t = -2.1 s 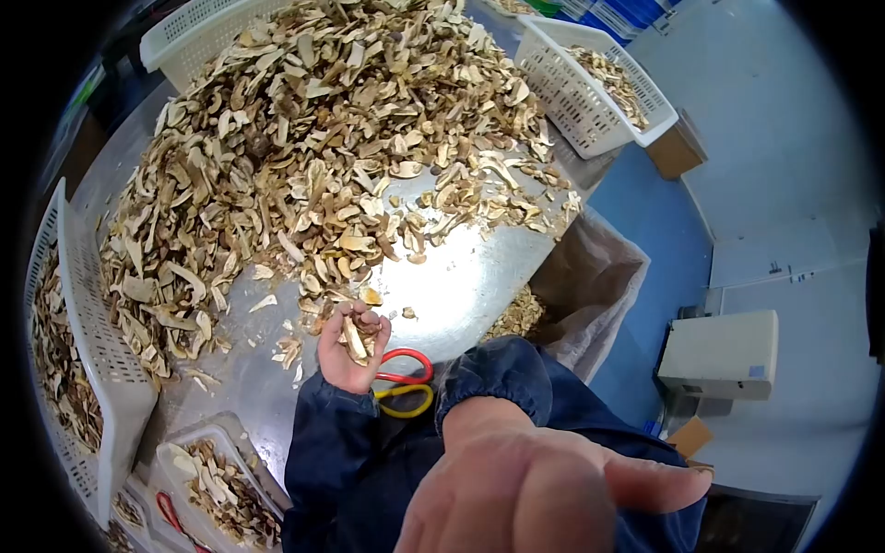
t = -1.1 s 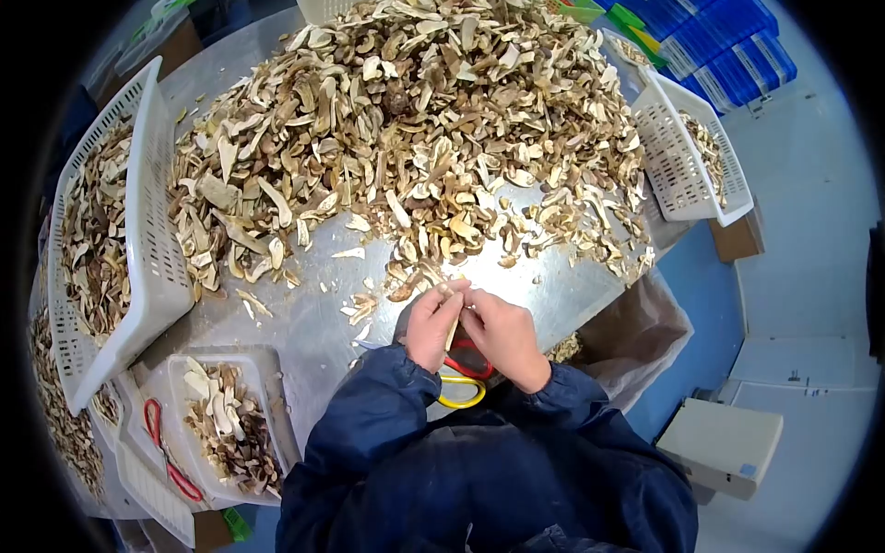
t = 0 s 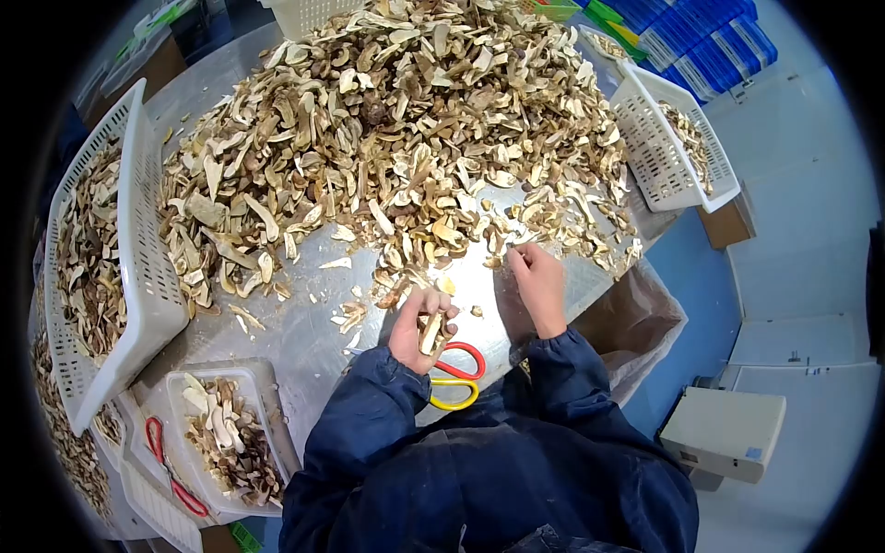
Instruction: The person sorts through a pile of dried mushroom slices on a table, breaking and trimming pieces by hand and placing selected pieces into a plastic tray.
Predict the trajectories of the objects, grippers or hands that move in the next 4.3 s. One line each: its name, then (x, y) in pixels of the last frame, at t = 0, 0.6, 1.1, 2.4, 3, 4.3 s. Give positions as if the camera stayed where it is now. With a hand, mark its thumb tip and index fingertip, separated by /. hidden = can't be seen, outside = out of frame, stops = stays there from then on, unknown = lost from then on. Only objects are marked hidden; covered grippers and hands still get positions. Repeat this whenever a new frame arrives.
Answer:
left hand: (418, 286)/(429, 307) (427, 289)/(437, 287) stops
right hand: (512, 253)/(516, 256) (497, 272)/(499, 266) (483, 260)/(491, 256) (522, 266)/(512, 270) (504, 277)/(499, 284) (504, 279)/(503, 278)

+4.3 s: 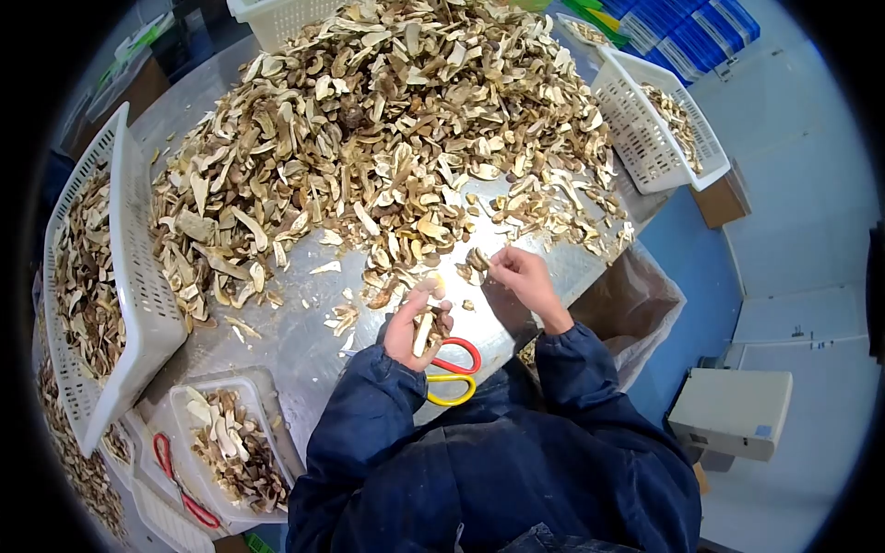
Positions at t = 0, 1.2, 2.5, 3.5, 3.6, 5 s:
curved pale mushroom slice: (478, 260) (451, 293) (449, 301) hidden hidden hidden
left hand: (421, 291)/(428, 283) (436, 295)/(448, 284) (440, 296)/(442, 293) (421, 292)/(426, 294) (416, 290)/(422, 294) (420, 287)/(433, 276)
right hand: (493, 271)/(492, 270) (470, 285)/(458, 289) (460, 299)/(455, 313) (530, 224)/(534, 221) (528, 225)/(534, 220) (482, 245)/(482, 243)

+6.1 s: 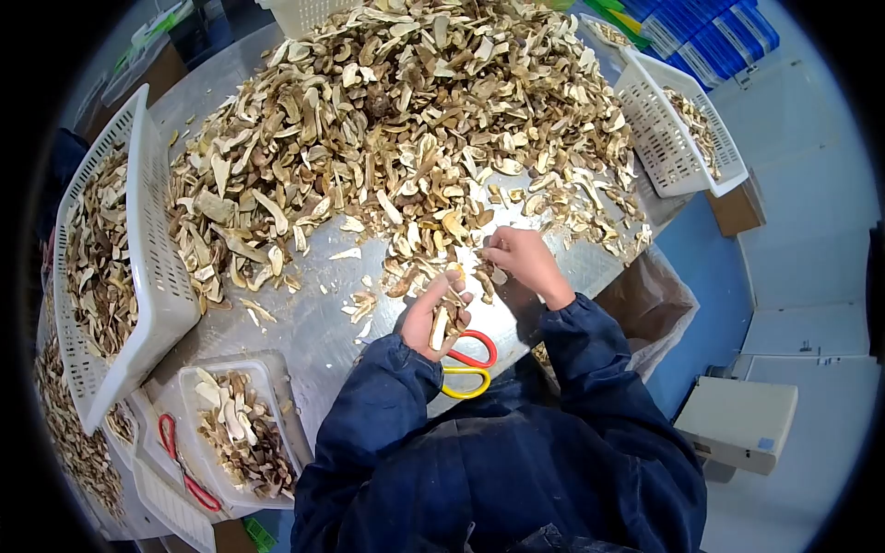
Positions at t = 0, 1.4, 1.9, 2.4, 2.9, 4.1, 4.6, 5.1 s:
handful of dried mushroom slices: (445, 321) (449, 321) (450, 315) (448, 313) (451, 323) (460, 372) (458, 378) (462, 368)
small bunch of yellowish mushroom pieces: hidden hidden hidden hidden hidden (466, 244) (486, 250) (506, 257)
left hand: (440, 278)/(452, 276) (443, 280)/(457, 277) (439, 278)/(459, 269) (437, 278)/(456, 269) (445, 279)/(470, 270) (489, 353)/(499, 371) (491, 360)/(500, 379) (491, 348)/(499, 366)
right hand: (488, 251)/(494, 248) (512, 232)/(509, 243) (475, 223)/(464, 221) (486, 240)/(483, 236) (460, 288)/(466, 287) (468, 230)/(461, 241) (406, 294)/(399, 281) (531, 228)/(508, 250)

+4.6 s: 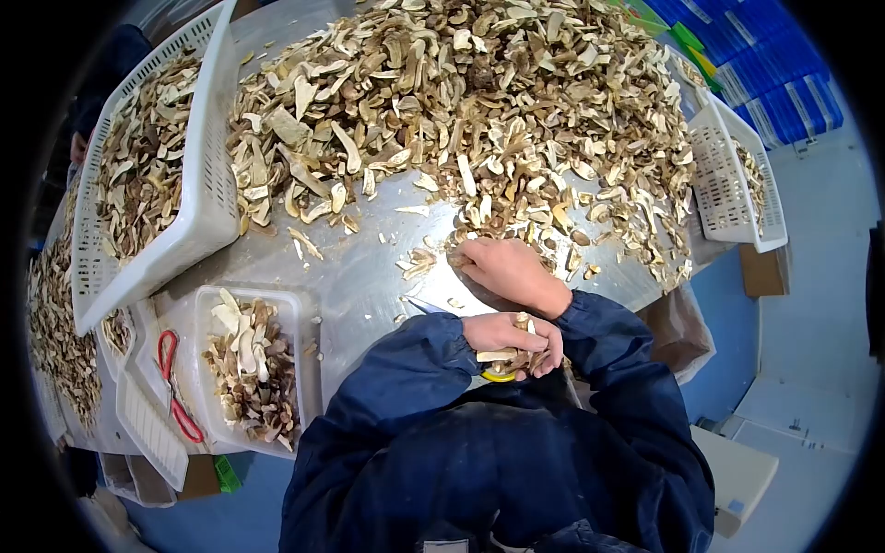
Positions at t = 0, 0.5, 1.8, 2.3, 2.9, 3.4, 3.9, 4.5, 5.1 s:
handful of dried mushroom slices: (510, 357) (516, 348) (521, 355) (519, 353) (522, 355) (521, 355) (521, 352) (524, 351) (523, 327)
small bunch of yellowish mushroom pieces: (561, 241) (577, 252) (558, 271) (589, 288) (561, 275) hidden hidden hidden (599, 285)
left hand: (549, 345)/(549, 367) (550, 333)/(550, 354) (557, 343)/(553, 365) (555, 341)/(552, 362) (556, 344)/(553, 363) (556, 343)/(554, 362) (553, 338)/(557, 354) (555, 335)/(551, 356) (545, 295)/(554, 310)
right hand: (470, 264)/(466, 249) (606, 232)/(581, 247) (560, 270)/(562, 267) (588, 267)/(580, 273) (555, 272)/(561, 272) (601, 265)/(600, 261) (599, 256)/(596, 258) (583, 243)/(590, 242) (598, 268)/(586, 273)

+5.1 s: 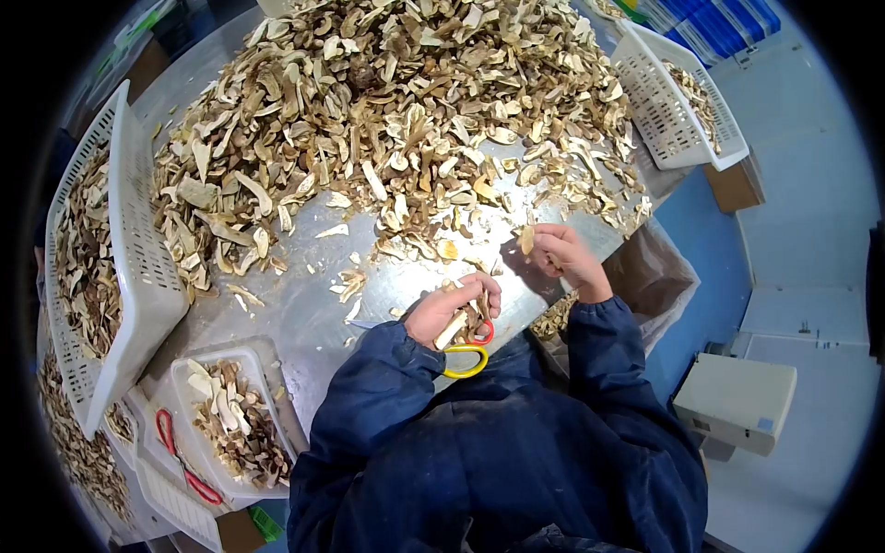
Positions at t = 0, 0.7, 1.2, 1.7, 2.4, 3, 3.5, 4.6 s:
shallow translucent plastic tray: (234, 422) (234, 422) (234, 422) (234, 422) (232, 436) (273, 399) (498, 103) (330, 214)
small bunch of yellowish mushroom pieces: (542, 252) hidden hidden (505, 227) (218, 391) hidden hidden hidden
left hand: (478, 281)/(494, 294) (487, 294)/(500, 310) (489, 295)/(502, 311) (460, 265)/(486, 269) (199, 472)/(191, 460) (196, 514)/(178, 496) (184, 425)/(174, 386) (468, 457)/(481, 429)
right hand: (535, 235)/(526, 243) (475, 209)/(475, 217) (449, 225)/(443, 218) (500, 209)/(486, 204) (201, 366)/(203, 381) (297, 331)/(298, 324) (624, 160)/(616, 159) (495, 160)/(477, 141)

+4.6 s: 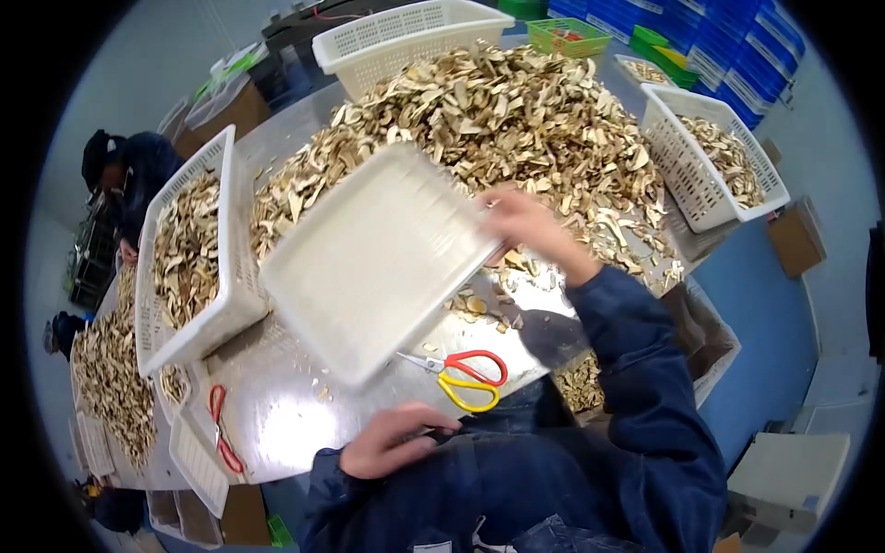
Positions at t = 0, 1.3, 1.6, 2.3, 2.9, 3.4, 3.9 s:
shallow translucent plastic tray: (379, 260) (300, 357) stops
small tan mushroom piece: hidden hidden hidden hidden (515, 337) (529, 336) (543, 334)
left hand: (429, 439)/(446, 422) (428, 301)/(429, 284) (432, 314)/(434, 296) (428, 280)/(430, 275) (459, 310)/(453, 299) (472, 289)/(469, 284) (488, 306)/(489, 305)
right hand: (485, 226)/(478, 213) (489, 291)/(487, 282) (449, 311)/(448, 309) (585, 292)/(584, 301) (515, 304)/(495, 316) (536, 302)/(512, 311) (538, 307)/(529, 313)

